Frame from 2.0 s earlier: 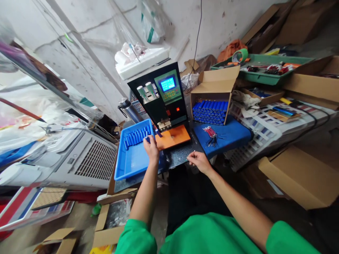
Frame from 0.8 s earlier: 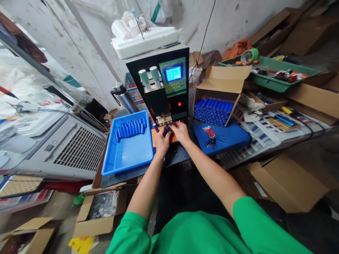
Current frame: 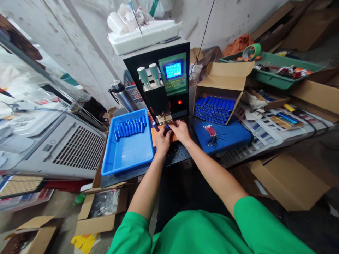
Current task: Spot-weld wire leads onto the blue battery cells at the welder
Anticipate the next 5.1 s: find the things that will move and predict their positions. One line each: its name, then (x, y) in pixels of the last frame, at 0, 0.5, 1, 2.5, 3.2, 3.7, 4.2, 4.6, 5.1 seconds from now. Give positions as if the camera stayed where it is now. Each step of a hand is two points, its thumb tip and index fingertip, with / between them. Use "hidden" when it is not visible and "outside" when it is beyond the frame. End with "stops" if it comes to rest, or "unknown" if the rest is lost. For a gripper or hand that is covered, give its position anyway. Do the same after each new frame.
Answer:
left hand: (170, 130)/(171, 126) (171, 130)/(171, 126) (170, 137)/(170, 135) (172, 131)/(171, 129) stops
right hand: (169, 123)/(169, 126) (171, 126)/(173, 130) (171, 124)/(175, 131) (174, 124)/(176, 129) (173, 124)/(177, 129) (171, 121)/(174, 126) (169, 122)/(171, 126) stops

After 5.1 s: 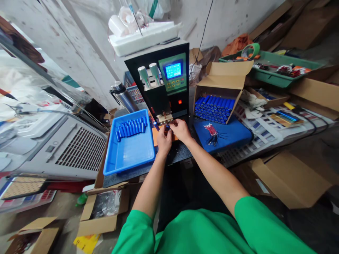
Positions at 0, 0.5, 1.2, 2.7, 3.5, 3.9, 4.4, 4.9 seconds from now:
blue battery cell: (167, 128) (167, 128) (167, 128) (167, 129) (198, 102) (197, 96) hidden hidden
right hand: (169, 123)/(171, 126) (170, 123)/(170, 126) (170, 123)/(170, 125) (170, 125)/(170, 126) (198, 101)/(196, 97) (196, 99)/(195, 99) (201, 99)/(199, 98) (214, 120)/(212, 122)

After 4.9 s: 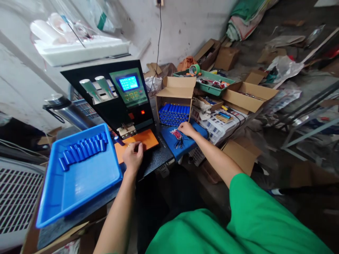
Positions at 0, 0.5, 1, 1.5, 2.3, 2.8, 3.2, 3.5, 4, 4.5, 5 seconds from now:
blue battery cell: (120, 142) (120, 142) (120, 142) (120, 142) (120, 142) (120, 142) (127, 144) (134, 143) stops
thin wire lead with connector: hidden (173, 133) (180, 120) (179, 122) (153, 141) (151, 144) (154, 144) (151, 140) (139, 138) stops
left hand: (141, 143)/(141, 144) (141, 143)/(140, 144) (141, 143)/(141, 144) (141, 144)/(141, 143) (150, 147)/(151, 149) (132, 148)/(129, 148) (131, 143)/(132, 143) (137, 143)/(138, 143) (138, 143)/(137, 140) stops
right hand: (179, 128)/(178, 130) (172, 132)/(173, 133) (177, 115)/(180, 118) (173, 118)/(177, 121) (150, 135)/(153, 138) (146, 145)/(149, 147) (150, 145)/(153, 147) (147, 140)/(149, 142) (135, 137)/(137, 140) stops

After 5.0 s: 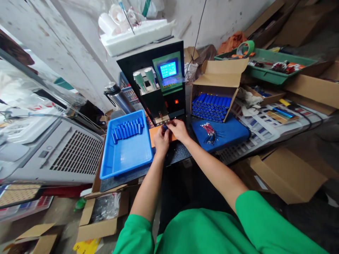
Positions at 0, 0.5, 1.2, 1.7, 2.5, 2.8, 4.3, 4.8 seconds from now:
blue battery cell: (164, 128) (165, 129) (169, 130) (168, 129) (168, 130) (169, 134) (166, 129) (166, 129)
thin wire lead with connector: (169, 124) (170, 127) (173, 126) (169, 133) (174, 127) (173, 127) hidden hidden
left hand: (168, 129)/(168, 126) (168, 129)/(168, 127) (169, 136)/(170, 136) (166, 136)/(166, 137) (171, 137)/(171, 130) (171, 137)/(170, 129) (168, 130)/(168, 127) (168, 131)/(168, 128)
right hand: (166, 123)/(167, 125) (169, 127)/(173, 131) (171, 125)/(177, 130) (168, 134)/(169, 134) (172, 125)/(175, 130) (173, 123)/(177, 129) unknown

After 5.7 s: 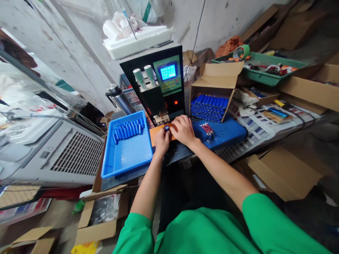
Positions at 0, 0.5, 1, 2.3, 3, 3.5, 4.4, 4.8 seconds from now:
blue battery cell: (167, 128) (183, 111) (195, 97) hidden hidden hidden hidden hidden
thin wire lead with connector: hidden hidden hidden hidden (209, 118) (200, 120) (176, 139) (171, 135)
left hand: (168, 131)/(169, 129) (171, 130)/(169, 126) (170, 130)/(170, 128) (172, 129)/(170, 127) (171, 129)/(170, 127) (173, 130)/(172, 128) (174, 144)/(174, 147) (132, 140)/(132, 137)
right hand: (172, 126)/(171, 125) (182, 111)/(182, 108) (194, 94)/(195, 92) (206, 117)/(207, 120) (208, 115)/(210, 118) (199, 112)/(201, 117) (173, 143)/(175, 144) (169, 135)/(171, 136)

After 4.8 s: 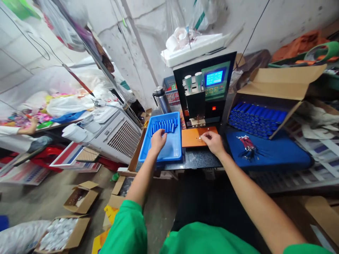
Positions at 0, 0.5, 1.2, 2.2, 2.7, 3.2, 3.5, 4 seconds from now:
blue battery cell: (152, 131) (168, 131) (194, 130) (200, 128) stops
thin wire lead with connector: (203, 136) (204, 135) (210, 130) (204, 125) (204, 125) (204, 125) (205, 126) (206, 130)
left hand: (166, 133)/(166, 130) (152, 134)/(152, 122) (198, 132)/(193, 125) (204, 130)/(203, 127) stops
right hand: (202, 135)/(203, 137) (200, 135)/(202, 138) (207, 130)/(208, 132) (202, 124)/(202, 126) (201, 124)/(201, 127) (201, 124)/(202, 127) (202, 125)/(202, 127) (205, 124)/(206, 128)

